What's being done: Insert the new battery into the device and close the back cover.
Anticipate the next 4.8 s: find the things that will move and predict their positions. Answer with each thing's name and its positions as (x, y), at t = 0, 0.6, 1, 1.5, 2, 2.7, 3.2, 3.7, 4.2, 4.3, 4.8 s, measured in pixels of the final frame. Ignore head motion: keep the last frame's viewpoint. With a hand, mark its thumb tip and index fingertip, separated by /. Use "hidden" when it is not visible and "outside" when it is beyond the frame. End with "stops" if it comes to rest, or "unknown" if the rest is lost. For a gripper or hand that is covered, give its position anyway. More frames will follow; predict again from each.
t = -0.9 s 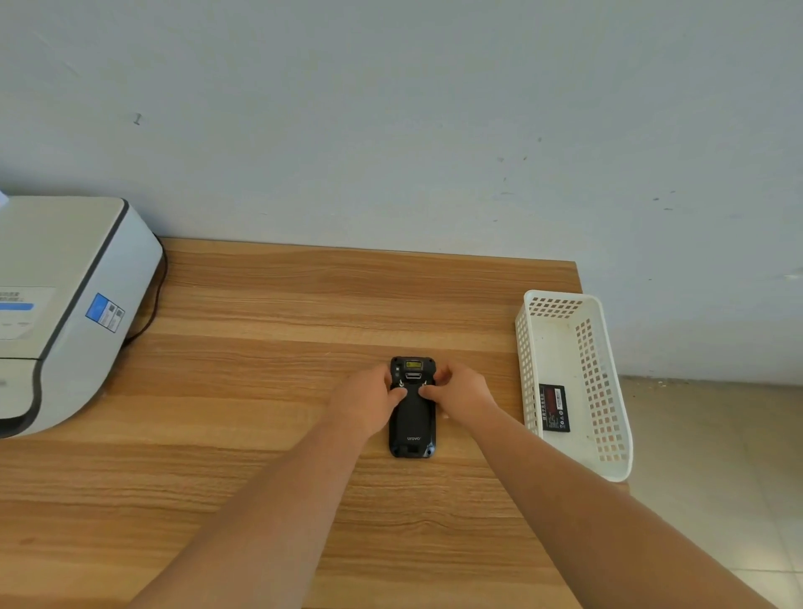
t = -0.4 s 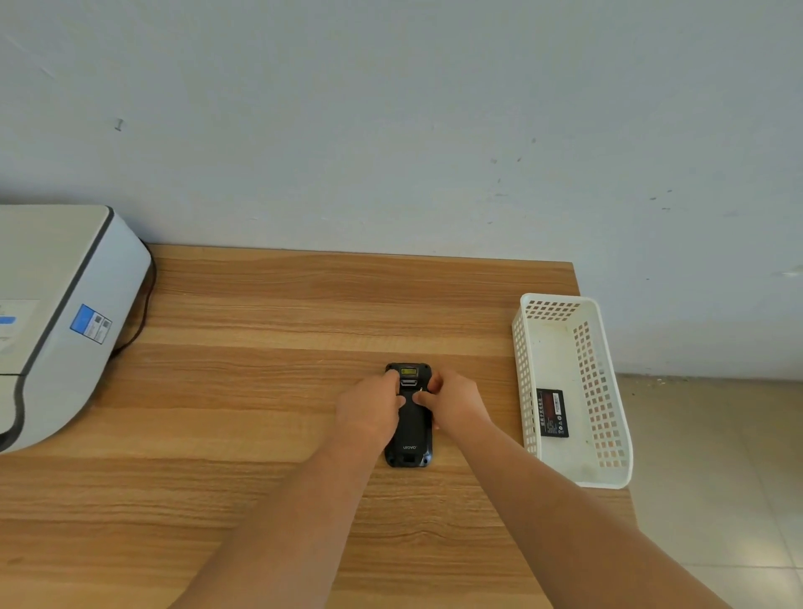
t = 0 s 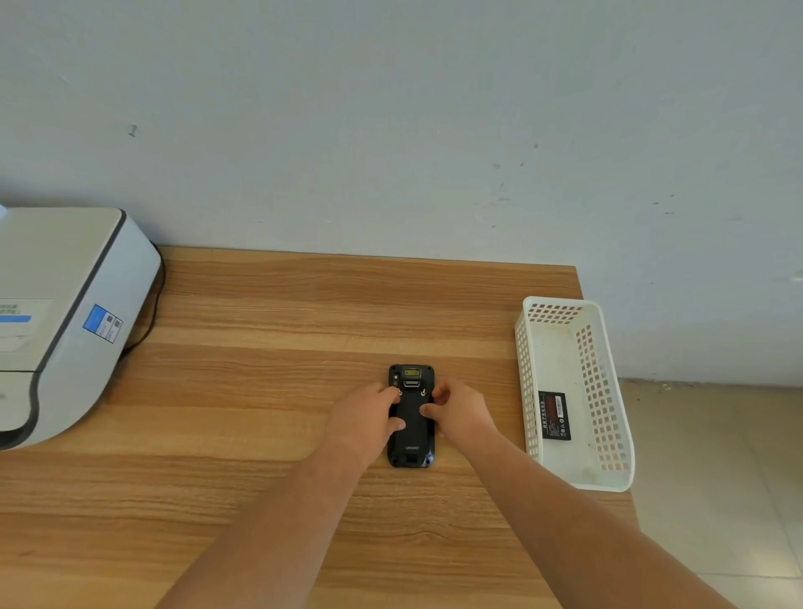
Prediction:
left hand: (405, 413)/(399, 390) (406, 436)/(400, 390) (403, 397)/(401, 377) (403, 398)/(401, 379) (402, 398)/(402, 380) (404, 398)/(405, 384) (398, 398)/(409, 384) (401, 398)/(406, 384) (401, 402)/(410, 382) stops
right hand: (422, 406)/(432, 397) (419, 427)/(424, 390) (417, 406)/(421, 381) (418, 405)/(422, 382) (418, 404)/(423, 383) (421, 404)/(419, 386) (416, 415)/(413, 384) (418, 416)/(417, 383) (418, 413)/(416, 383) (418, 413)/(419, 384) (419, 413)/(426, 386)

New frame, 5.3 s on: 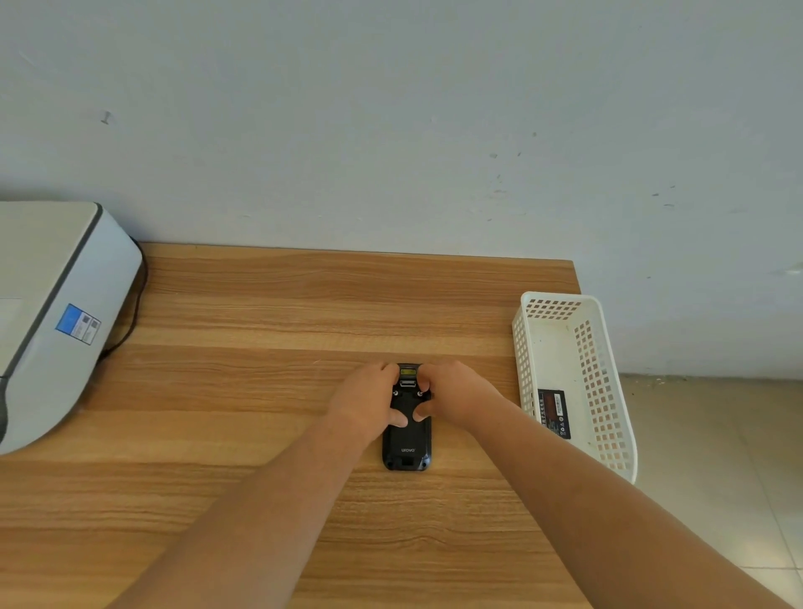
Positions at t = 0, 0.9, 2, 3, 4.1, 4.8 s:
left hand: (406, 418)/(396, 379) (407, 419)/(392, 384) (396, 408)/(385, 381) (402, 451)/(384, 397) (402, 402)/(385, 400) (394, 414)/(385, 399)
right hand: (415, 415)/(422, 387) (416, 417)/(428, 394) (418, 408)/(430, 399) (417, 456)/(426, 424) (412, 406)/(431, 406) (418, 424)/(429, 413)

